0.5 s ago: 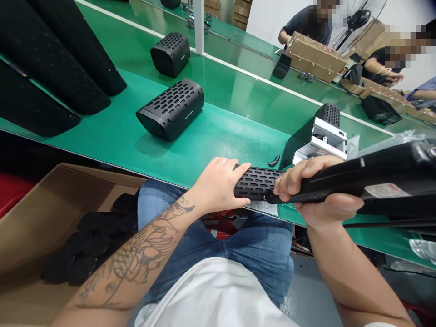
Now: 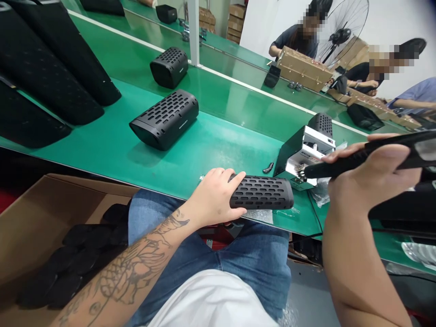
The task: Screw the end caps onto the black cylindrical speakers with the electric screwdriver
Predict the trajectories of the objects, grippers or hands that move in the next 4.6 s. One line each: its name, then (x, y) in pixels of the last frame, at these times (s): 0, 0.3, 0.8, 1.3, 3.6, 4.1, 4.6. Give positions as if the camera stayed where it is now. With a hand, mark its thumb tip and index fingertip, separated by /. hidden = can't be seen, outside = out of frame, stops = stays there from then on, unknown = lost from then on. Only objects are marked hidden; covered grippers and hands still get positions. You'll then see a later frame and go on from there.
black electric screwdriver: (371, 159) (371, 161) (385, 164) (310, 212) hidden hidden (417, 232)
black cylindrical speaker: (255, 192) (256, 193) (257, 193) (250, 193) (255, 93) (270, 104) (270, 104)
black cylindrical speaker: (165, 119) (165, 119) (165, 119) (165, 119) (165, 119) (188, 126) (252, 194)
left hand: (243, 208)/(244, 174) (245, 207)/(248, 174) (230, 215)/(229, 168) (233, 214)/(232, 174) (248, 118)/(239, 98) (196, 139)/(188, 109) (243, 210)/(264, 181)
right hand: (403, 142)/(371, 144) (389, 150)/(356, 154) (404, 147)/(370, 152) unknown

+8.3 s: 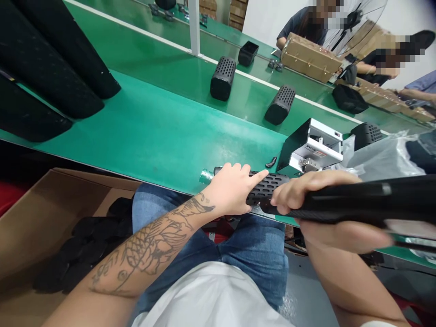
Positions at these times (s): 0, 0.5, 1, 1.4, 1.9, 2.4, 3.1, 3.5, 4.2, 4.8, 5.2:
black electric screwdriver: (361, 200) (387, 151) (350, 162) (271, 186) (268, 188) (410, 154) (430, 175) (411, 208) (392, 200) (383, 197) (397, 150)
black cylindrical speaker: (253, 188) (257, 186) (242, 187) (237, 187) (235, 188) (241, 193) (253, 184) (253, 182) (252, 183) (253, 182) (254, 187)
left hand: (250, 206)/(265, 172) (253, 208)/(261, 165) (225, 208)/(224, 167) (225, 207)/(226, 170) (226, 207)/(226, 170) (238, 233)/(214, 203) (267, 205)/(274, 174) (268, 202)/(273, 170) (268, 202)/(273, 171) (270, 202)/(274, 170) (272, 205)/(274, 173)
right hand: (400, 235)/(320, 188) (403, 145)/(361, 145) unknown

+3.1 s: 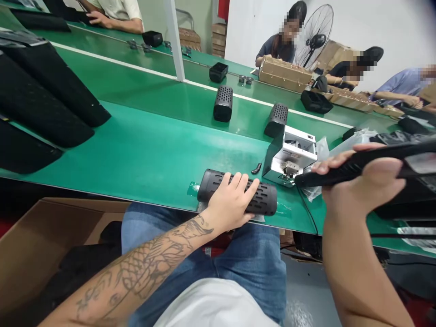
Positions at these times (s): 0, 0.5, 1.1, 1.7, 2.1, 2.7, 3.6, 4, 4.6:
black electric screwdriver: (368, 165) (344, 195) (331, 191) (324, 188) (345, 148) (328, 195) (293, 188) (316, 170) (283, 175)
black cylindrical speaker: (238, 192) (238, 190) (238, 191) (237, 191) (239, 194) (238, 194) (228, 196) (233, 195) (233, 195)
left hand: (253, 211)/(257, 180) (254, 208)/(255, 177) (254, 208)/(255, 177) (256, 207)/(256, 176) (259, 210)/(257, 179) (223, 212)/(226, 179) (224, 212)/(226, 179) (225, 212)/(226, 179) (215, 221)/(213, 176)
right hand: (390, 155)/(356, 153) (366, 210)/(320, 182) (323, 204)/(304, 187) (310, 206)/(295, 189) (337, 137)/(330, 141) (389, 196)/(339, 167) (267, 210)/(258, 189) (318, 164)/(298, 157) unknown

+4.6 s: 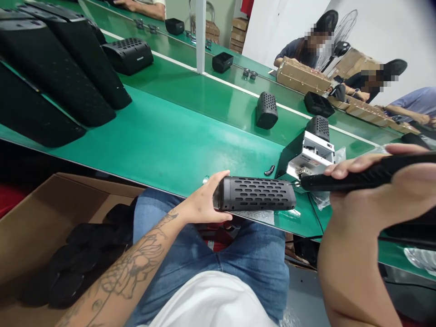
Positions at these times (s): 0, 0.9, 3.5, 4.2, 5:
black electric screwdriver: (328, 180) (279, 181) (414, 192) (400, 173) (357, 197)
black cylindrical speaker: (255, 193) (242, 195) (322, 128) stops
black cylindrical speaker: (266, 110) (266, 110) (271, 100) (252, 189) (250, 192)
left hand: (228, 216)/(230, 172) (232, 216)/(233, 177) (269, 111)/(260, 93) (224, 203)/(255, 180) (226, 207)/(256, 183)

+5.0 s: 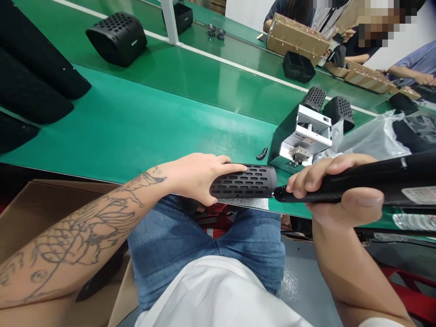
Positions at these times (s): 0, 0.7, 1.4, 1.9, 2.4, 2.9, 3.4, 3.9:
black electric screwdriver: (361, 183) (344, 183) (378, 144) (321, 187) (307, 182) (324, 178) (365, 136) hidden
left hand: (216, 200)/(247, 170) (217, 200)/(248, 171) (214, 203)/(216, 150) (217, 203)/(215, 163) (217, 204)/(215, 165) stops
right hand: (357, 193)/(334, 176) (332, 201)/(321, 181) (367, 138)/(365, 133) (329, 204)/(305, 169) (290, 196)/(285, 176) (299, 193)/(289, 169) (349, 128)/(341, 134) unknown

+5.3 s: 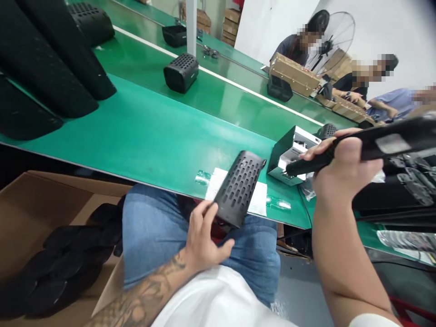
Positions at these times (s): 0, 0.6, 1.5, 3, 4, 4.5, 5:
black electric screwdriver: (358, 148) (358, 166) (358, 190) hidden (327, 178) (363, 150) hidden
black cylindrical speaker: (238, 190) (249, 191) (245, 185) (252, 187) (249, 187) (255, 188) (259, 188)
left hand: (230, 235)/(215, 204) (249, 209)/(267, 185) (256, 201)/(261, 174) (243, 201)/(245, 172) (244, 202)/(246, 173) (251, 203)/(251, 174) (236, 208)/(239, 168)

